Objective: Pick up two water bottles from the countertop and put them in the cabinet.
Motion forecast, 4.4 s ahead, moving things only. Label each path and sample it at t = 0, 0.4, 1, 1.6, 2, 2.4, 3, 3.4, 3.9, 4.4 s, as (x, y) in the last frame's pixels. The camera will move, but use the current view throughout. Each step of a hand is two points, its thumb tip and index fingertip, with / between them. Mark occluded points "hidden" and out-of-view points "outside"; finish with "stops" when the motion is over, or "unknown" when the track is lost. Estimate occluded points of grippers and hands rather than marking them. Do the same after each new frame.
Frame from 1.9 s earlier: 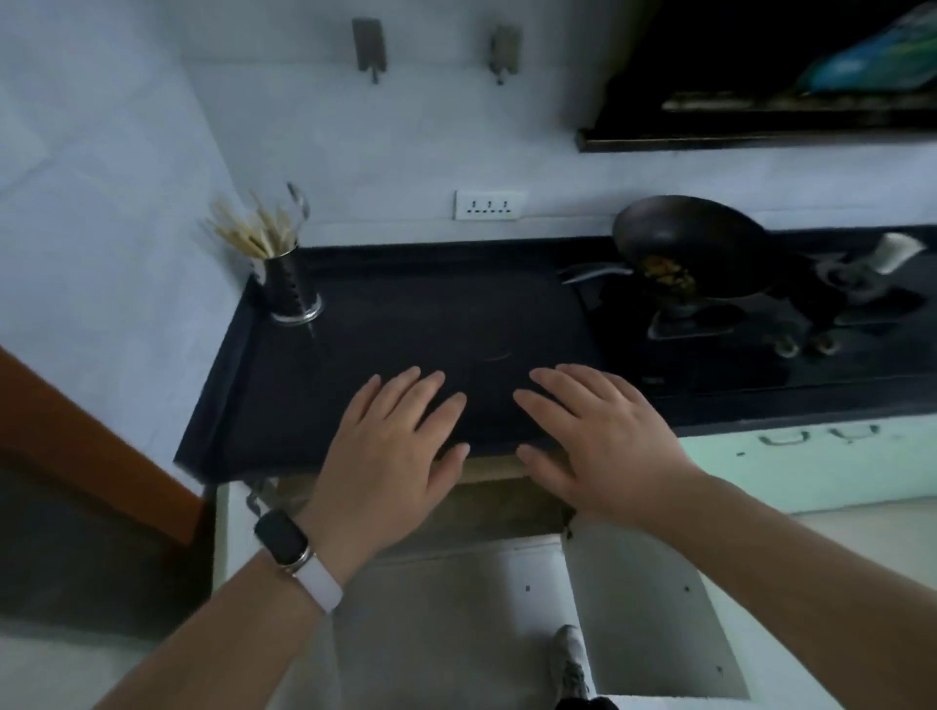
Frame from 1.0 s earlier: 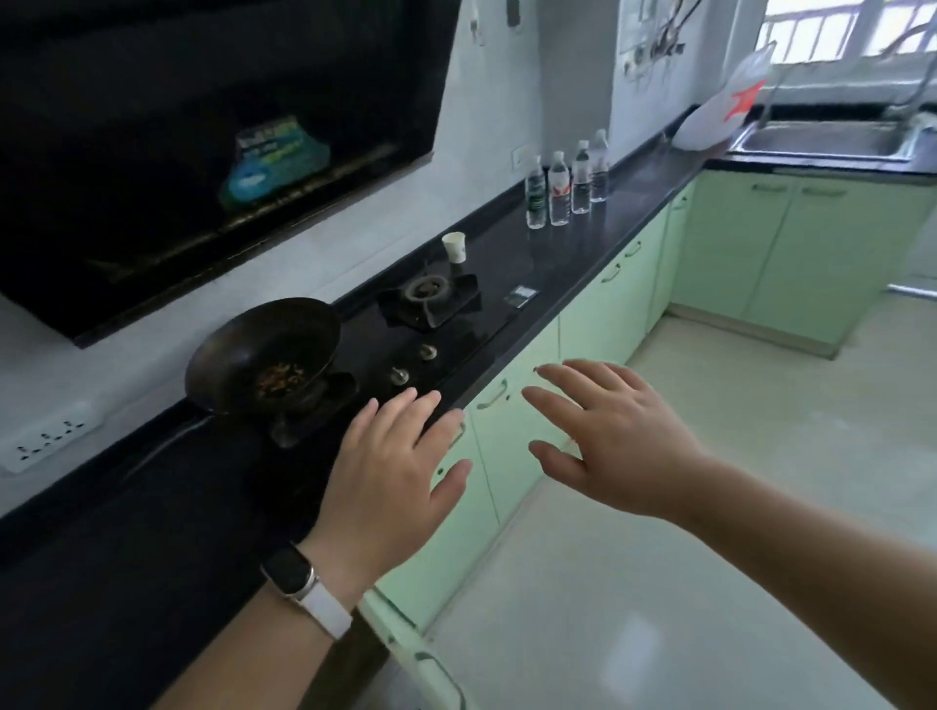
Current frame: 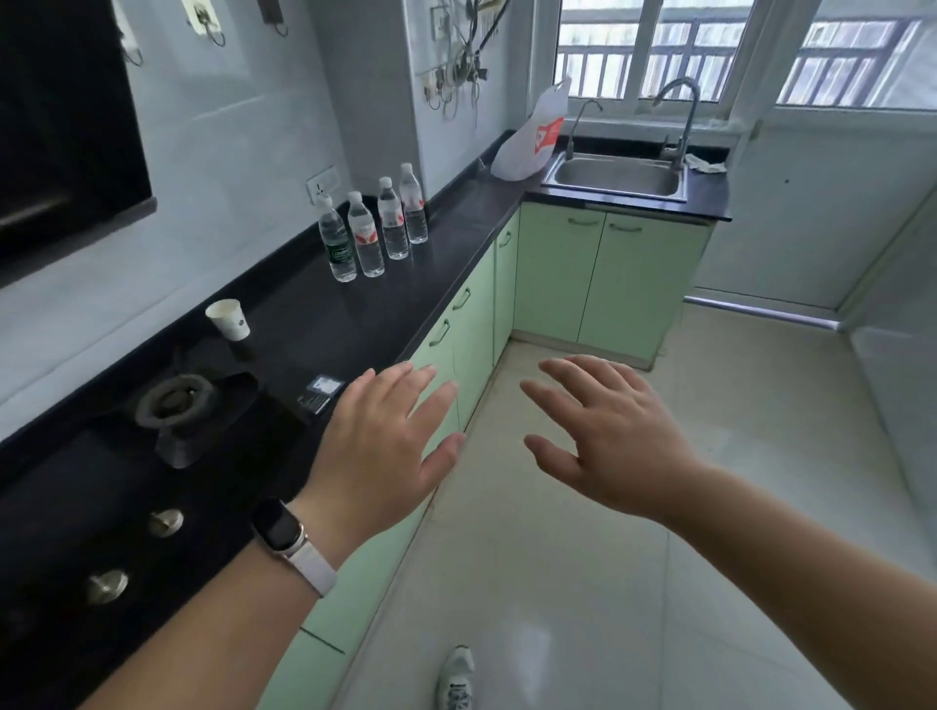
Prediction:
left hand: (451, 431)/(438, 390) (424, 296)/(421, 272) (460, 238)/(454, 221) (503, 194)/(491, 182) (452, 212)/(439, 203) (391, 221)/(377, 222) (351, 241)/(330, 239) (353, 232)/(337, 227) (354, 239)/(331, 241) (355, 249)/(332, 244)
right hand: (534, 437)/(536, 389) (472, 303)/(482, 273) (502, 246)/(505, 223) (548, 192)/(540, 182) (495, 191)/(485, 186) (432, 200)/(427, 197) (376, 232)/(374, 214) (366, 239)/(361, 225) (367, 233)/(366, 225) (374, 234)/(373, 222)

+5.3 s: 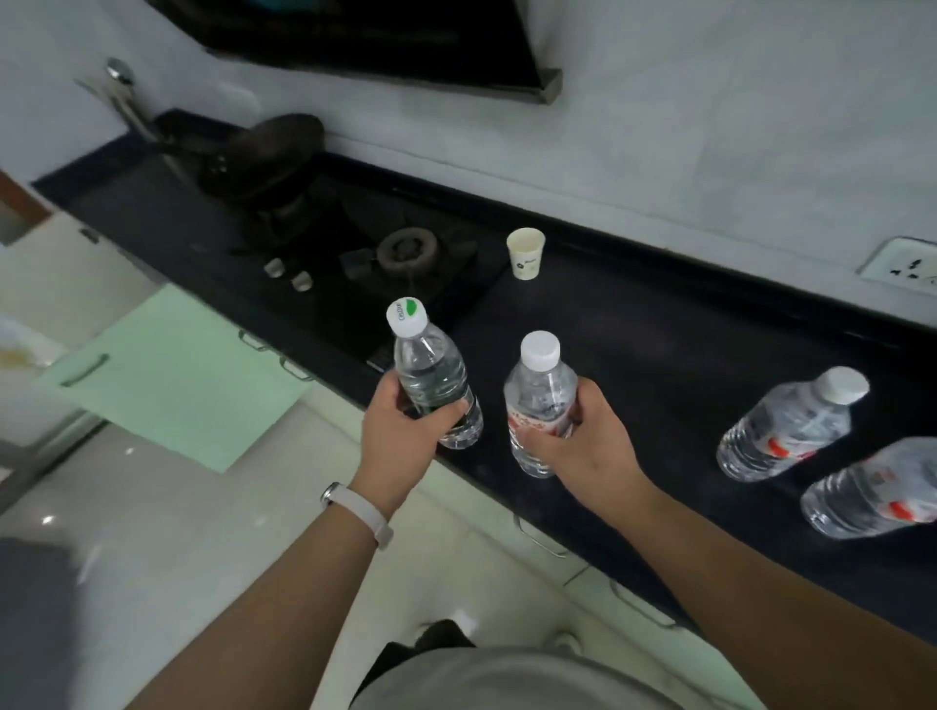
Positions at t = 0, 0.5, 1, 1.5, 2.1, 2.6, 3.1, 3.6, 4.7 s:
green-label water bottle: (435, 376) (211, 452) outside outside outside outside outside outside outside
red-label water bottle: (539, 405) (321, 455) outside outside outside outside outside outside outside
left hand: (464, 405)/(429, 369) (243, 477)/(203, 454) outside outside outside outside outside outside outside
right hand: (519, 429)/(548, 388) (304, 492)/(320, 444) outside outside outside outside outside outside outside

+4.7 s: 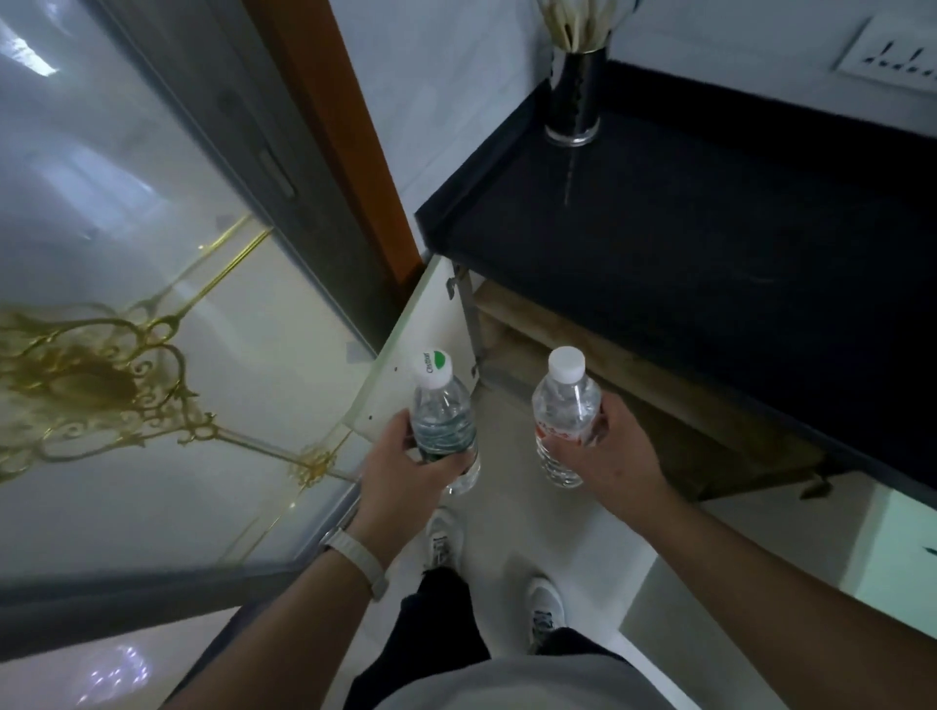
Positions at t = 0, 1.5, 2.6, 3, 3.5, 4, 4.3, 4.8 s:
green-label water bottle: (444, 422) (532, 381) (558, 325) (565, 308) (568, 304) (568, 305) (568, 305) hidden
red-label water bottle: (565, 417) (580, 397) (621, 361) (632, 340) (637, 335) (636, 333) (636, 333) hidden
left hand: (471, 457)/(444, 427) (541, 408)/(535, 385) (565, 341)/(560, 316) (577, 315)/(572, 292) (578, 313)/(572, 289) (557, 369)/(558, 346) (549, 394)/(553, 373) (530, 401)/(532, 380)
right hand: (544, 440)/(572, 402) (565, 409)/(590, 396) (616, 358)/(636, 345) (628, 335)/(652, 318) (629, 333)/(656, 315) (599, 385)/(613, 363) (575, 404)/(587, 386) (563, 417)/(579, 397)

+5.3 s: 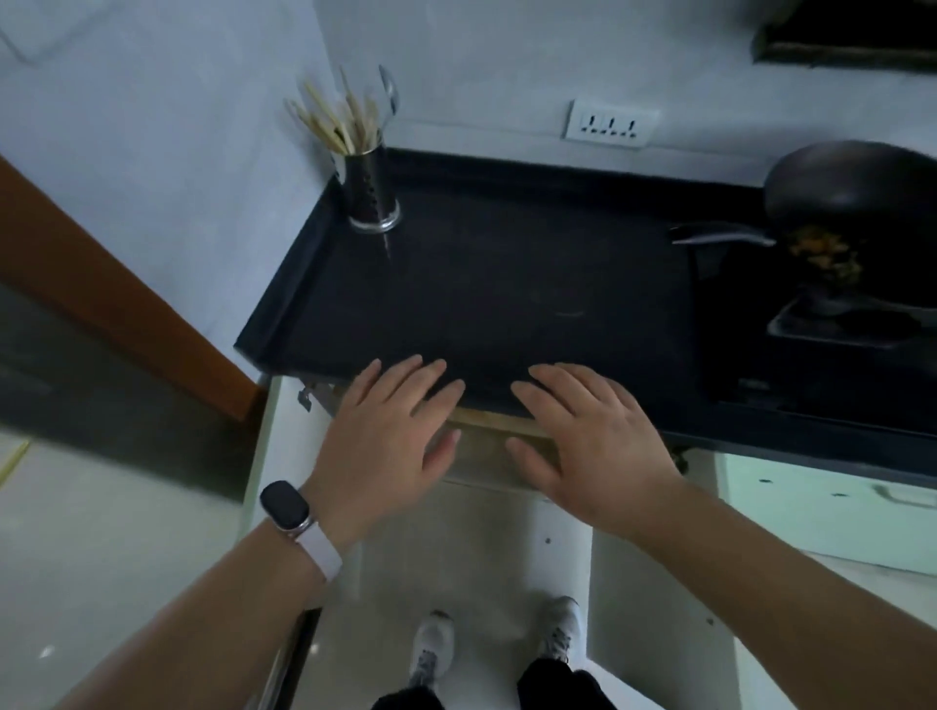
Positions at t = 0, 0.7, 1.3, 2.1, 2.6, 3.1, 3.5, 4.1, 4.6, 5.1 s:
left hand: (449, 431)/(450, 387) (775, 545)/(825, 489) outside unknown
right hand: (518, 440)/(525, 391) (936, 697)/outside outside unknown

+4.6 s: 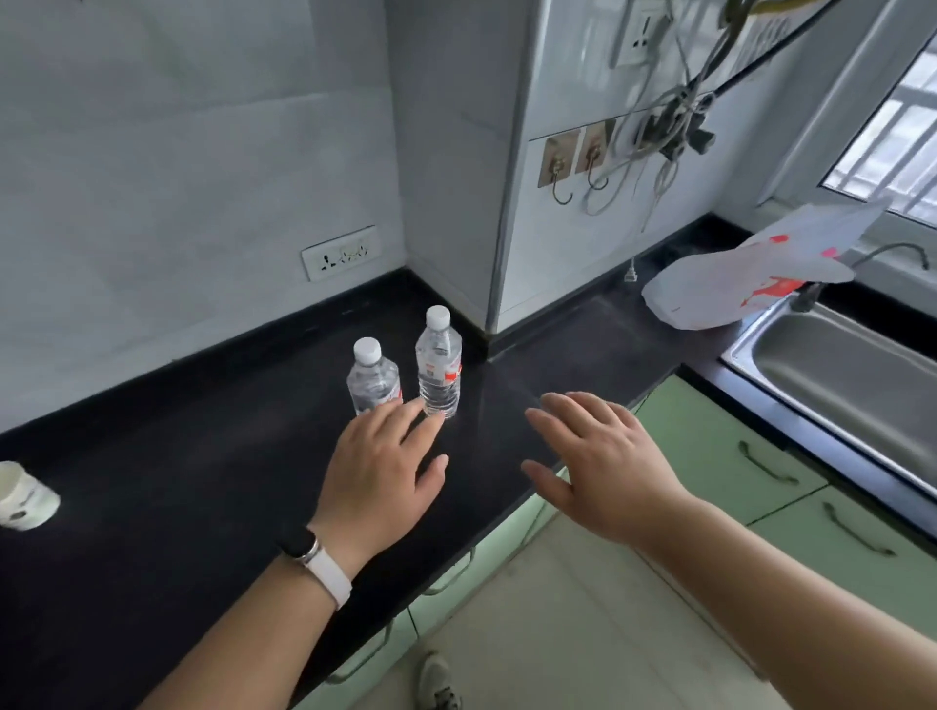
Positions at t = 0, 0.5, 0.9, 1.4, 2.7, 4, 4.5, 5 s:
red-label water bottle: (373, 381) (373, 381) (374, 397) (373, 399) outside hidden hidden hidden
red-label water bottle: (439, 363) (439, 363) (439, 363) (433, 364) outside hidden hidden hidden
left hand: (437, 456)/(430, 418) (383, 435)/(366, 414) (398, 409)/(354, 390) (402, 396)/(357, 391) outside unknown
right hand: (529, 465)/(536, 418) (480, 401)/(490, 366) (454, 371)/(457, 334) (444, 380)/(423, 340) outside unknown

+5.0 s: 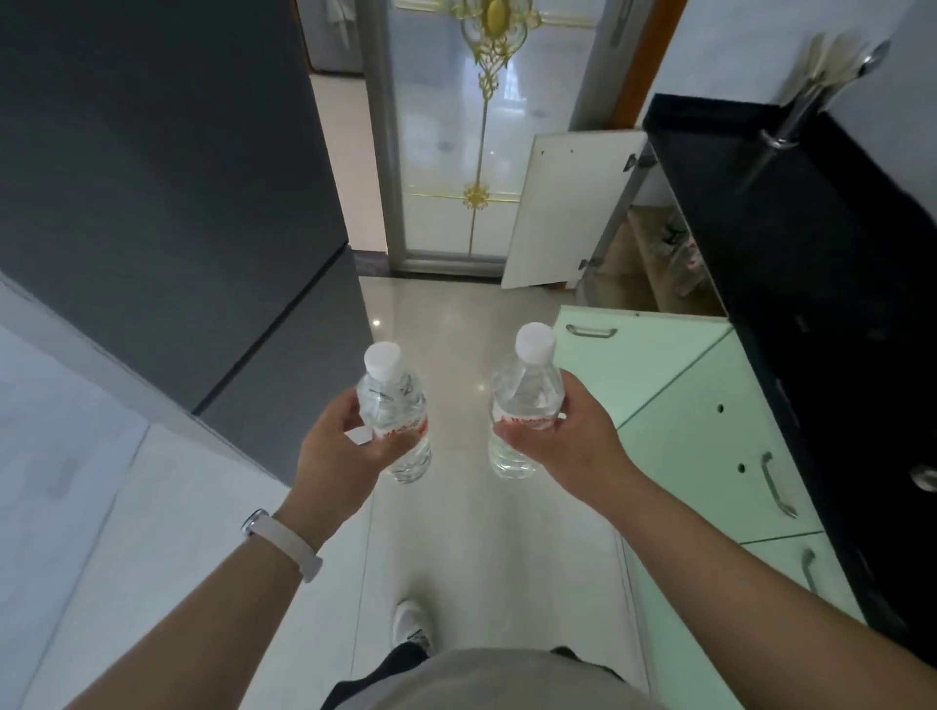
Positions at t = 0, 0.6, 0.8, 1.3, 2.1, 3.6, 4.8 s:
red-label water bottle: (394, 413) (404, 256) (420, 202) (476, 105) (562, 84) (641, 198) (652, 296)
red-label water bottle: (526, 401) (501, 231) (506, 175) (555, 117) (610, 101) (659, 217) (663, 319)
left hand: (421, 430)/(393, 393) (422, 272)/(405, 246) (436, 216)/(419, 194) (486, 119)/(475, 94) (561, 87)/(567, 88) (630, 200)/(650, 201) (643, 297)/(663, 297)
right hand: (496, 428)/(520, 381) (474, 246)/(497, 226) (487, 187)/(506, 172) (534, 125)/(556, 111) (589, 96)/(623, 102) (648, 206)/(666, 223) (654, 310)/(676, 321)

